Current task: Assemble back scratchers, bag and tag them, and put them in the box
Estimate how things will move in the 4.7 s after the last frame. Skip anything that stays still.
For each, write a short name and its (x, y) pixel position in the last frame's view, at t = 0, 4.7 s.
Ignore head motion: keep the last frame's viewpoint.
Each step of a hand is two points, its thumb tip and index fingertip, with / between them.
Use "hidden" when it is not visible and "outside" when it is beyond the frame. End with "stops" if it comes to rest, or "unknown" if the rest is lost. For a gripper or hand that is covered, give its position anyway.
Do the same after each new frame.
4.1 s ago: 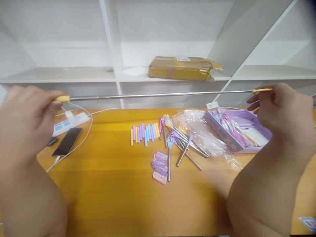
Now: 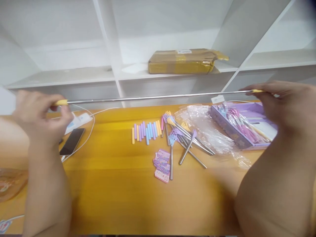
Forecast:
yellow telescopic back scratcher: (156, 97) (170, 98)
left hand: (67, 109)/(66, 105) (97, 112)/(103, 107)
right hand: (254, 93)/(244, 89) (252, 91)/(252, 89)

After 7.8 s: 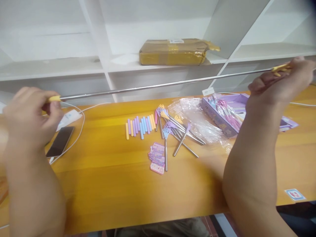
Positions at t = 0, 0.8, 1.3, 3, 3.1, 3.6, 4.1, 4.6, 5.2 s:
yellow telescopic back scratcher: (164, 85) (137, 119) (139, 127) (149, 149) (150, 151) (187, 129) (172, 151) (168, 152) (168, 151)
clear plastic sleeve bag: hidden hidden hidden (132, 196) (129, 189) (124, 155) (123, 154) (121, 152) (120, 153)
left hand: (59, 104)/(63, 104) (131, 121)/(131, 128) (145, 132)/(143, 134) (153, 160)/(152, 166) (156, 165)/(154, 171) (139, 143)/(140, 150) unknown
right hand: (287, 57)/(264, 66) (151, 109)/(153, 109) (197, 118)/(197, 115) (158, 143)/(158, 140) (152, 148)/(153, 146) (187, 129)/(178, 133) (163, 150)/(161, 149) (159, 151)/(161, 158) (158, 149)/(154, 149)

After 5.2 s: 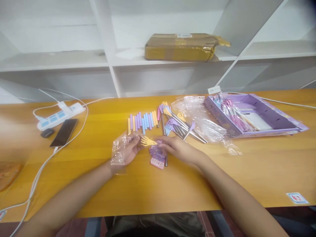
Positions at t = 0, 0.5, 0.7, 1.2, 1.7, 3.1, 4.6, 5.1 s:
yellow telescopic back scratcher: (169, 146) (171, 144) (171, 143) (171, 143) (171, 144) (149, 146) (126, 138) (128, 137)
clear plastic sleeve bag: (121, 146) (123, 144) (123, 143) (123, 144) (123, 143) (127, 141) (121, 136) (125, 136)
right hand: (159, 144)/(155, 144) (161, 141)/(155, 134) (163, 140)/(156, 134) (163, 141)/(157, 138) (162, 142)/(157, 140) (154, 150)/(154, 131) (157, 144)/(158, 145) (156, 145)/(161, 153)

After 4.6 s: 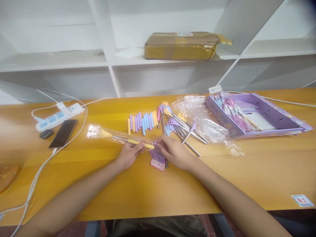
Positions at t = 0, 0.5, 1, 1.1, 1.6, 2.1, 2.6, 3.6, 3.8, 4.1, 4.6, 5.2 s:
yellow telescopic back scratcher: (125, 139) (127, 139) (130, 139) (130, 139) (134, 140) (134, 139) (136, 140) (143, 202) (147, 213) stops
clear plastic sleeve bag: (121, 138) (125, 137) (127, 137) (127, 137) (130, 136) (131, 135) (134, 136) (143, 198) (147, 207) (145, 204) stops
left hand: (144, 142)/(144, 144) (144, 141)/(145, 142) (147, 145)/(146, 146) (148, 146)/(147, 146) (152, 158)/(153, 152) (157, 164)/(157, 156) (156, 169)/(153, 164) (144, 160)/(140, 163) (152, 175)/(150, 176) (144, 163)/(141, 158) (143, 157)/(143, 158) (145, 161)/(147, 160)
right hand: (157, 145)/(159, 146) (156, 146)/(161, 154) (153, 153)/(163, 151) (152, 153)/(163, 149) (150, 152)/(156, 154) (152, 154)/(158, 158) (152, 158)/(157, 167) (155, 152)/(161, 154) (164, 139)/(168, 142) (160, 146)/(166, 145) (160, 149)/(165, 145) (162, 145)/(163, 142)

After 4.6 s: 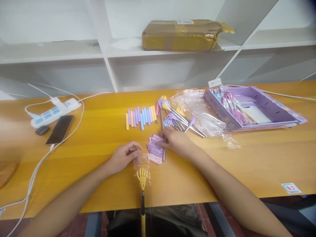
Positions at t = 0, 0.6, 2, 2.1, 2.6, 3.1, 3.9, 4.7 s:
small purple tag card: hidden (155, 139) (147, 143) (147, 144) (145, 147) (145, 150) (146, 155) (146, 156)
left hand: (141, 151)/(141, 152) (143, 156)/(145, 154) (139, 149)/(144, 151) (137, 147)/(144, 150) (130, 142)/(143, 147) (130, 142)/(143, 146) (129, 142)/(145, 145) (132, 146)/(146, 146)
right hand: (158, 143)/(163, 139) (160, 139)/(160, 137) (154, 145)/(154, 145) (153, 145)/(153, 146) (152, 147)/(150, 145) (152, 148)/(148, 147) (151, 154)/(144, 149) (151, 157)/(141, 154)

